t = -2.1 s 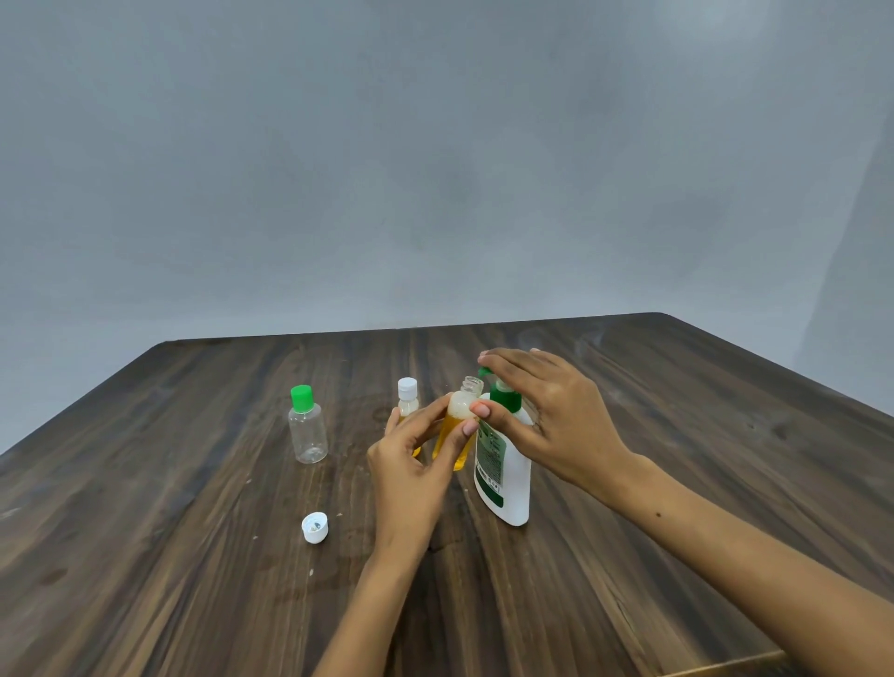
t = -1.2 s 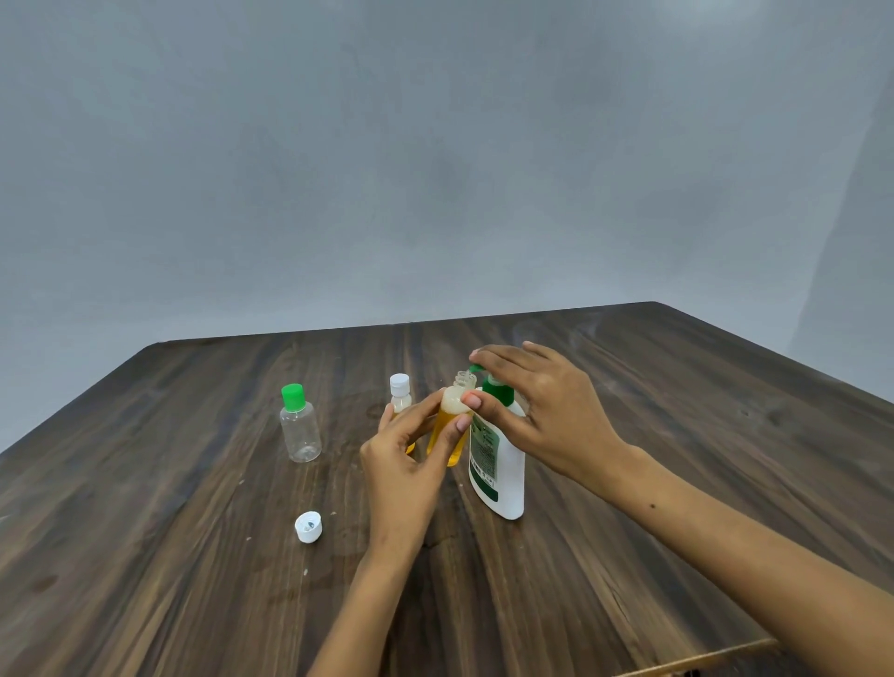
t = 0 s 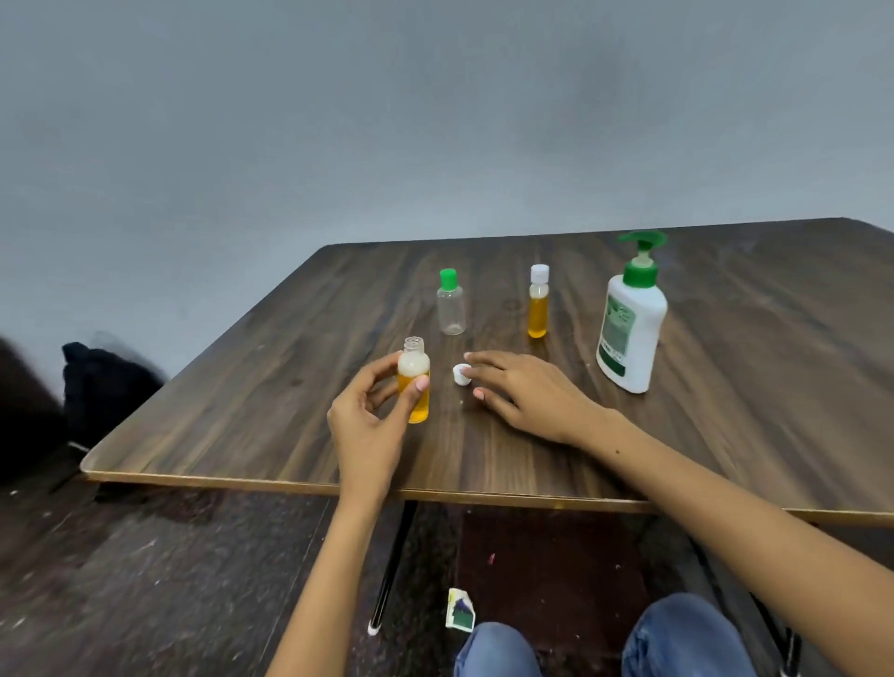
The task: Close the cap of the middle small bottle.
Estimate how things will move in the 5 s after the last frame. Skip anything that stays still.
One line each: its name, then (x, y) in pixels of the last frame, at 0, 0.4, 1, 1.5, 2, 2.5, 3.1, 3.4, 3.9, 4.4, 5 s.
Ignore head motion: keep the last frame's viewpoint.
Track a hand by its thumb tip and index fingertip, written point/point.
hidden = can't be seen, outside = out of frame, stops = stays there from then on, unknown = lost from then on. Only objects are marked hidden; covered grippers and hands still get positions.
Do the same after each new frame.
small bottle of amber liquid: (413, 381) (424, 387) (500, 399) stops
white bottle cap: (461, 374) (473, 385) (549, 361) (504, 352) (500, 363) (501, 363) (500, 363) (500, 364) (502, 369) stops
left hand: (424, 379)/(406, 354) (435, 387)/(417, 360) (513, 402)/(493, 373) (513, 406)/(491, 384) (513, 407)/(493, 386) (513, 407)/(493, 385) (513, 406)/(495, 387) (512, 406)/(495, 386) (514, 405)/(494, 386) (513, 406)/(495, 386) (525, 402)/(510, 375)
right hand: (479, 389)/(464, 368) (480, 382)/(458, 369) (548, 371)/(549, 345) (505, 363)/(509, 342) (493, 372)/(500, 353) (500, 373)/(486, 348) (492, 369)/(479, 342) (492, 371)/(485, 344) (504, 376)/(479, 348) (502, 375)/(483, 352) (502, 374)/(481, 355)

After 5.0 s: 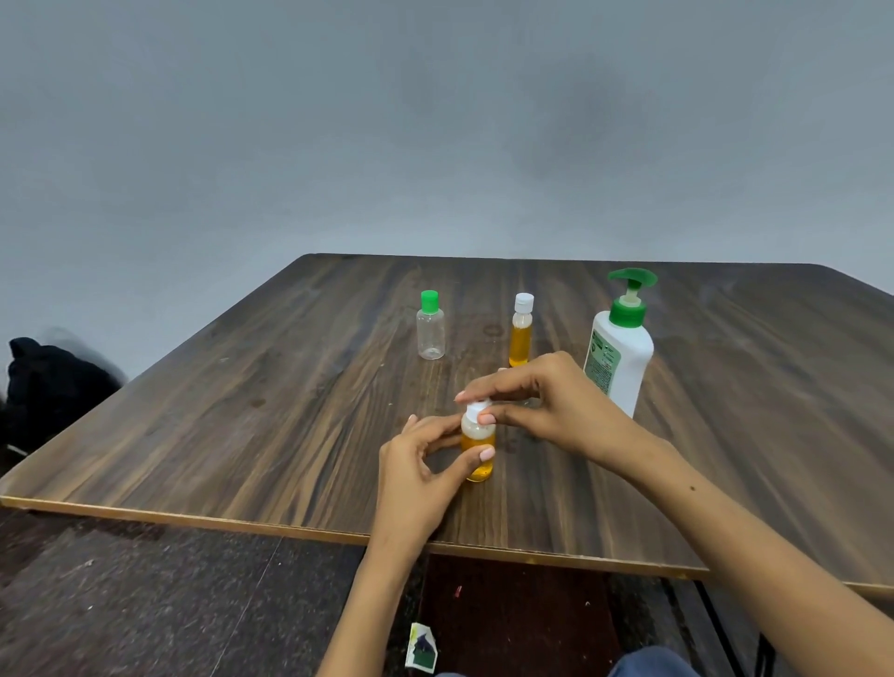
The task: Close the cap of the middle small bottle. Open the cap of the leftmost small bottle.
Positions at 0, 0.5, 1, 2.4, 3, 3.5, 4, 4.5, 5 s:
small bottle of amber liquid: (478, 447) (481, 444) (482, 443) (489, 335) stops
white bottle cap: (478, 412) (479, 409) (480, 407) (488, 309) stops
small clear bottle: (430, 335) (430, 335) (430, 335) (430, 335) (430, 335) (431, 332) (471, 391) (512, 430) (514, 431)
green bottle cap: (429, 300) (429, 300) (429, 300) (429, 300) (429, 300) (429, 302) (470, 354) (515, 383) (516, 381)
left hand: (502, 445)/(487, 413) (494, 444)/(486, 410) (499, 443)/(487, 411) (493, 343)/(480, 319) (485, 329)/(461, 304) (447, 331)/(415, 304) (488, 396)/(468, 362) (527, 437)/(510, 403) (529, 433)/(512, 400)
right hand: (479, 412)/(458, 391) (476, 413)/(461, 387) (476, 413)/(466, 387) (537, 395)/(523, 383) (544, 395)/(528, 389) (541, 399)/(522, 395) (544, 399)/(525, 395) (510, 399)/(505, 361) (491, 391)/(496, 369)

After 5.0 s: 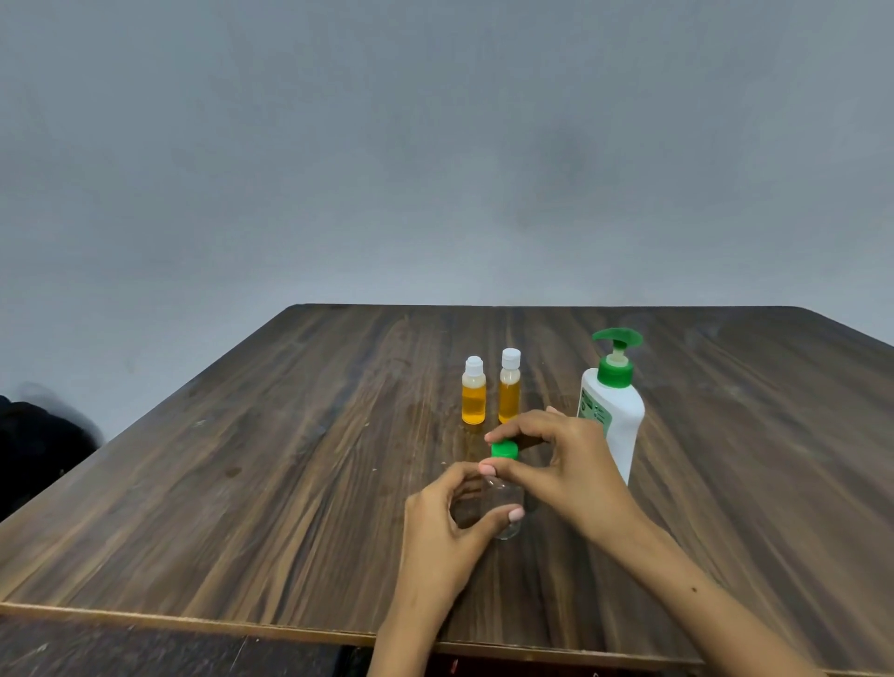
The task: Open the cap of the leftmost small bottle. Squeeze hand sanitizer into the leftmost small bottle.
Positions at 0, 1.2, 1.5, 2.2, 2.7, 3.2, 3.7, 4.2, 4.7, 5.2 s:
small clear bottle: (504, 503) (506, 502) (506, 500) (506, 500) (505, 501) (506, 495) (464, 501) (463, 500) (514, 471) (559, 382)
green bottle cap: (504, 451) (507, 453) (507, 451) (506, 449) (508, 445) (518, 395) (440, 430) (447, 445) stops
left hand: (521, 505)/(501, 468) (517, 506)/(502, 455) (515, 508)/(501, 458) (518, 509)/(503, 456) (512, 509)/(505, 462) (518, 509)/(505, 457) (476, 515)/(459, 467) (479, 516)/(458, 464) (530, 482)/(515, 441) (577, 394)/(551, 357)
right hand: (479, 462)/(483, 438) (491, 477)/(475, 422) (488, 474)/(470, 431) (492, 472)/(471, 432) (483, 464)/(488, 424) (506, 420)/(502, 395) (435, 450)/(450, 432) (475, 422)/(466, 407) (642, 346)/(635, 313) (636, 352)/(608, 307)

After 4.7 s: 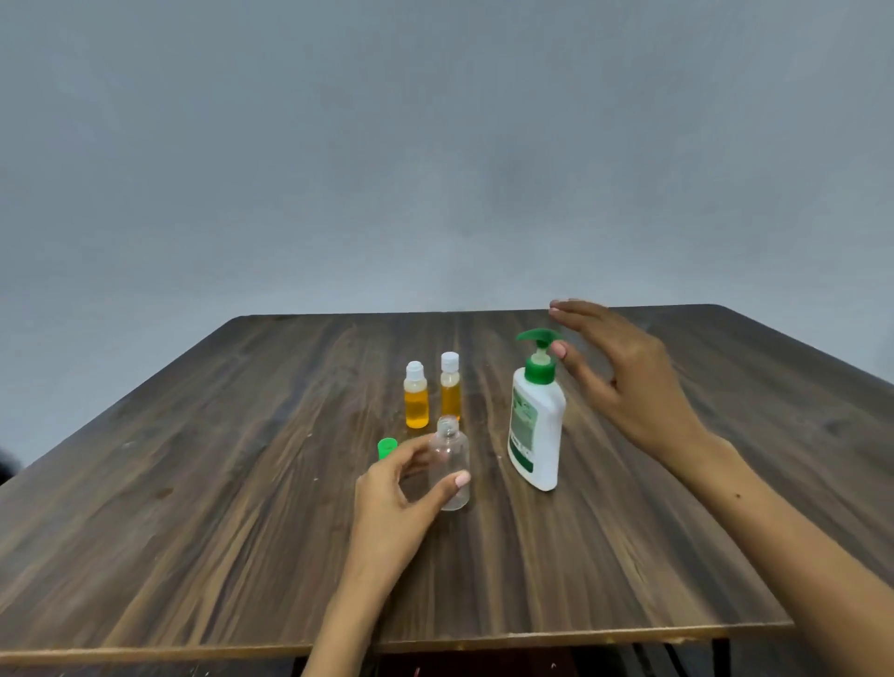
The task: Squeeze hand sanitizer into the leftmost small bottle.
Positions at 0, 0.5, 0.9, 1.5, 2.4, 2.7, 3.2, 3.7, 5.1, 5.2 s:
small clear bottle: (448, 468) (488, 380) (495, 384) (491, 384) stops
left hand: (463, 477)/(448, 440) (504, 391)/(480, 357) (514, 394)/(492, 361) (511, 392)/(488, 360) (509, 395)/(488, 362) stops
right hand: (556, 343)/(551, 314) (547, 349)/(530, 309) (534, 353)/(518, 315) (515, 362)/(517, 313) (516, 363)/(513, 316) (514, 359)/(514, 327) stops

